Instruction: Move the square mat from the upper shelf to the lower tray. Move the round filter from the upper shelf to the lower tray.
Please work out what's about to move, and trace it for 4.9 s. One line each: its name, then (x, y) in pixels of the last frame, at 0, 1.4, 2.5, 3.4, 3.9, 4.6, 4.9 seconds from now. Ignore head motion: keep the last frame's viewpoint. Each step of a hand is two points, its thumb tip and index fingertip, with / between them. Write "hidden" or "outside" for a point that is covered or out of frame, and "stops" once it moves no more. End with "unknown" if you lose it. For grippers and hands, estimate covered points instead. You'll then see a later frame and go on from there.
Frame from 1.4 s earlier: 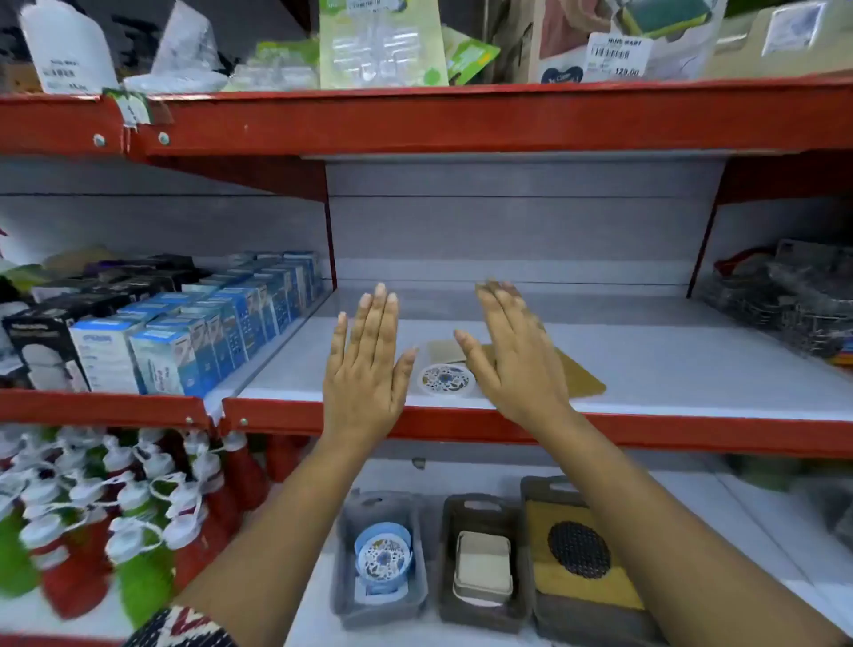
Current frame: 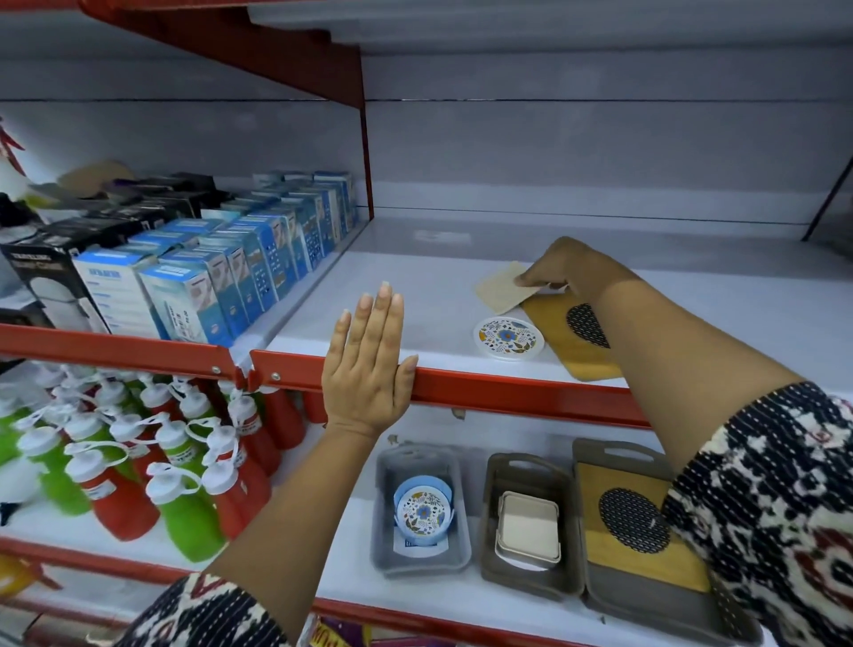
beige square mat: (505, 288) (524, 521) (532, 535) stops
round white patterned filter: (508, 336) (508, 336) (508, 336) (503, 335) (507, 329) (465, 504) (425, 513)
right hand: (515, 284)/(538, 278) (533, 550)/(535, 540) (556, 375)/(532, 375) (510, 349)/(512, 317) (513, 321)/(508, 305) (489, 490)/(482, 474) (442, 525)/(441, 511)

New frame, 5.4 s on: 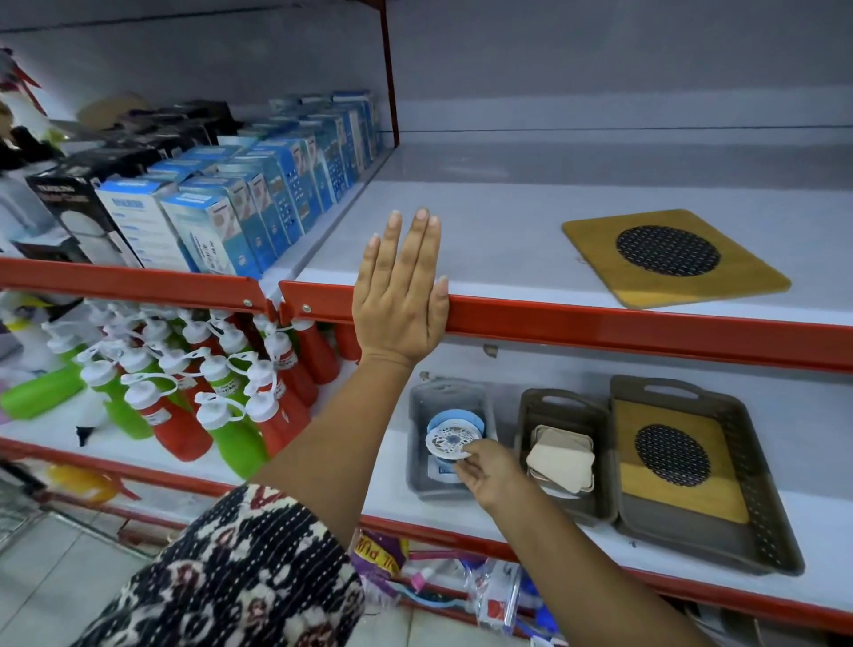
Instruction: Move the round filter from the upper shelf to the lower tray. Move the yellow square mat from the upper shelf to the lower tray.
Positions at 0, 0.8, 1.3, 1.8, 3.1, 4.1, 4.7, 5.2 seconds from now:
yellow square mat with black circle: (668, 252) (668, 252) (678, 251) (645, 259) (731, 505) (684, 461) (677, 465) (674, 453)
left hand: (437, 273)/(425, 219) (459, 240)/(445, 211) (630, 233)/(590, 228) (612, 204)/(575, 221) (674, 528)/(684, 504) (674, 482)/(676, 480) (645, 471)/(658, 489) (649, 465)/(652, 487)
right hand: (459, 448)/(461, 447) (700, 236)/(664, 228) (751, 245)/(763, 269) (720, 246)/(730, 259) (842, 566)/(811, 513) (758, 502)/(730, 489) (744, 504)/(730, 498) (743, 503)/(730, 504)

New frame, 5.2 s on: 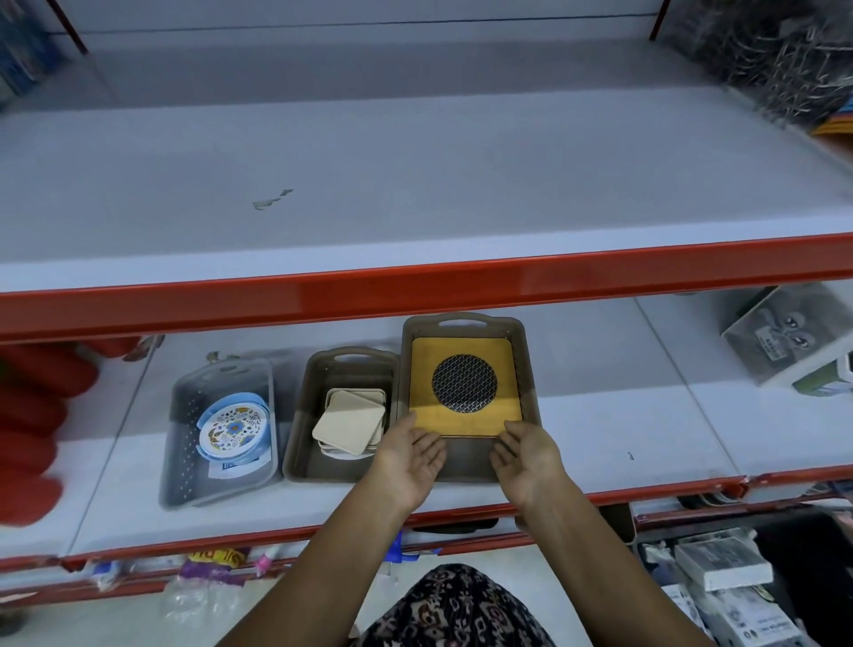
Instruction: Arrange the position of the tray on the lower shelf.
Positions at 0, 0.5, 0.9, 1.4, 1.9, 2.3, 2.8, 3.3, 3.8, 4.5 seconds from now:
round white patterned filter: (235, 431) (235, 431) (235, 431) (235, 431) (235, 431) (235, 431) (235, 431) (243, 429) (260, 441) (260, 441)
small light grey tray: (221, 434) (221, 434) (221, 434) (221, 434) (221, 434) (221, 434) (221, 434) (221, 434) (215, 430) (208, 469)
small brown tray: (344, 416) (344, 416) (344, 416) (344, 416) (344, 416) (344, 416) (344, 416) (344, 416) (343, 415) (325, 455)
left hand: (417, 411)/(433, 427) (302, 390)/(334, 402) (297, 391)/(349, 412) (285, 388)/(341, 411) (267, 388)/(319, 411) (151, 425)/(199, 422) (138, 427)/(201, 427) (183, 466)/(205, 428) (219, 492)/(258, 466) (224, 559)/(275, 507)
right hand: (500, 426)/(500, 425) (372, 412)/(367, 423) (355, 410)/(358, 421) (354, 395)/(357, 418) (358, 402)/(350, 412) (258, 421)/(255, 435) (230, 422)/(224, 426) (236, 454)/(229, 435) (291, 451)/(294, 454) (322, 491)/(322, 461)

